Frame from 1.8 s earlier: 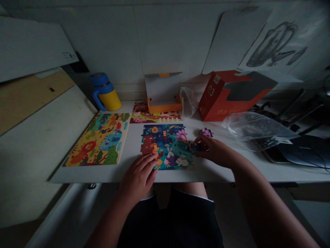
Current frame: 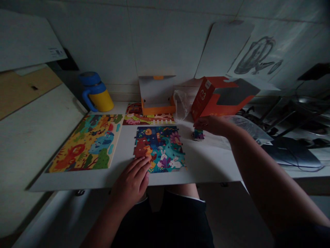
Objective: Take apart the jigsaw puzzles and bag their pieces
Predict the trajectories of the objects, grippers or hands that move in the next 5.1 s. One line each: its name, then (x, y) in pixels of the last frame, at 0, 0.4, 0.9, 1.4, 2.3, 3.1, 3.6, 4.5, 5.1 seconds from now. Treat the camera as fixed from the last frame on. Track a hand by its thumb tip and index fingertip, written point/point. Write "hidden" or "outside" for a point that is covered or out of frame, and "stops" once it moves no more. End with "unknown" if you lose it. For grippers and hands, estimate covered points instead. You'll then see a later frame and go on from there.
left hand: (146, 174)/(154, 164) (147, 174)/(154, 164) (146, 174)/(150, 164) (135, 173)/(141, 162) (134, 168)/(145, 162) (138, 161)/(142, 155) (149, 171)/(155, 162) (146, 157)/(150, 150) (126, 154)/(137, 145)
right hand: (199, 128)/(195, 129) (199, 127)/(197, 128) (191, 153)/(188, 150) (184, 169)/(177, 163) (185, 169)/(177, 162) (184, 155)/(179, 155) (172, 171)/(171, 165) (173, 153)/(171, 154) (186, 147)/(182, 141)

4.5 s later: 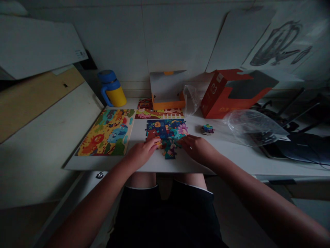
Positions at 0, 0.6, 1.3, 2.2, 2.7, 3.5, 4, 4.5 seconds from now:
white rabbit puzzle pieces: hidden hidden (190, 135) (192, 141) (187, 140) (185, 136) stops
left hand: (157, 147)/(160, 141) (139, 143)/(149, 135) (140, 141)/(146, 135) (147, 151)/(149, 147) (148, 151)/(148, 146) (145, 149)/(147, 143) (147, 152)/(146, 142) (145, 151)/(144, 141)
right hand: (182, 144)/(180, 145) (194, 139)/(190, 134) (195, 141)/(189, 135) (194, 147)/(194, 140) (190, 147)/(186, 142) (189, 138)/(185, 136) (186, 141)/(183, 137) (187, 140)/(184, 138)

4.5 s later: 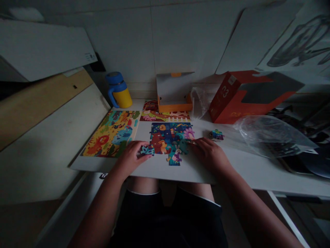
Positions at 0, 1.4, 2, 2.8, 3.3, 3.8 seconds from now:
blue leaf-patterned puzzle pieces: (147, 150) (148, 148) (147, 150) (153, 147) (155, 149) (155, 143)
left hand: (149, 155)/(148, 145) (151, 153)/(147, 145) (148, 155)/(149, 147) (152, 152)/(153, 145) (153, 155)/(156, 147) (151, 148)/(157, 143)

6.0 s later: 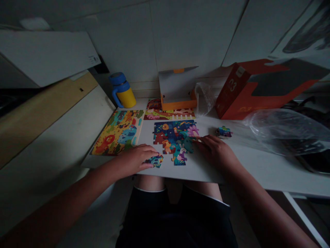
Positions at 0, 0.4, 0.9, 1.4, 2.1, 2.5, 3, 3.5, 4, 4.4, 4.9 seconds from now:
white rabbit puzzle pieces: (197, 141) (197, 140) (197, 140) (197, 140) (197, 141) (188, 146) (174, 152) (161, 157) (160, 157) stops
left hand: (153, 165)/(161, 156) (153, 164)/(158, 153) (155, 167)/(162, 157) (152, 166)/(159, 155) (149, 165)/(157, 154) (156, 166)/(161, 152) (152, 166)/(155, 151) (152, 167)/(156, 152) (150, 171)/(154, 157) (152, 167)/(153, 153) (152, 163)/(156, 160)
right hand: (198, 144)/(195, 140) (199, 144)/(195, 141) (199, 144)/(195, 140) (198, 144)/(195, 140) (199, 144)/(195, 139) (193, 150)/(188, 145) (158, 164)/(155, 154) (164, 166)/(160, 152) (163, 167)/(161, 161) (160, 170)/(161, 165) (163, 164)/(159, 155)

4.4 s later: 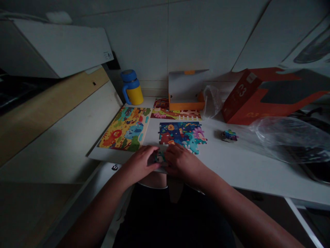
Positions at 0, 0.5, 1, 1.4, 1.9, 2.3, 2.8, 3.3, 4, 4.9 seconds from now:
blue leaf-patterned puzzle pieces: (160, 157) (162, 155) (163, 153) (163, 155) (227, 128) (233, 130) (230, 132) stops
white rabbit puzzle pieces: (166, 154) (165, 154) (165, 153) (192, 142) (227, 128) (233, 130) (230, 132) stops
left hand: (158, 163)/(160, 150) (159, 160)/(163, 157) (161, 159)/(166, 148) (161, 160)/(167, 146) (159, 155)/(161, 148) (161, 154)/(161, 148) (160, 154)/(162, 149) (161, 155)/(163, 150) (180, 169)/(183, 151) (179, 158)/(178, 154)
right hand: (166, 166)/(167, 162) (169, 161)/(166, 152) (168, 159)/(165, 149) (167, 160)/(163, 152) (231, 130)/(231, 129) (237, 130)/(239, 131) (237, 132)/(235, 131) (227, 134)/(223, 132) (187, 164)/(185, 157) (208, 147)/(201, 140)

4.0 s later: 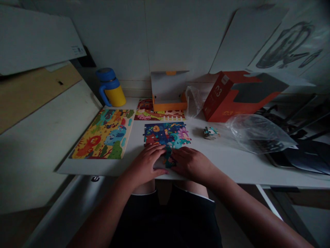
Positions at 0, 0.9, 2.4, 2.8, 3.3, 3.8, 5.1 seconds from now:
teal and purple puzzle pieces: (171, 161) hidden hidden (170, 144) (160, 151) (158, 146) (155, 148)
left hand: (166, 172)/(168, 153) (165, 161)/(163, 158) (162, 160)/(162, 157) (161, 158)/(163, 156) (162, 159)/(161, 154) (157, 153)/(162, 149) (152, 153)/(150, 152)
right hand: (173, 167)/(171, 160) (192, 147)/(185, 141) unknown

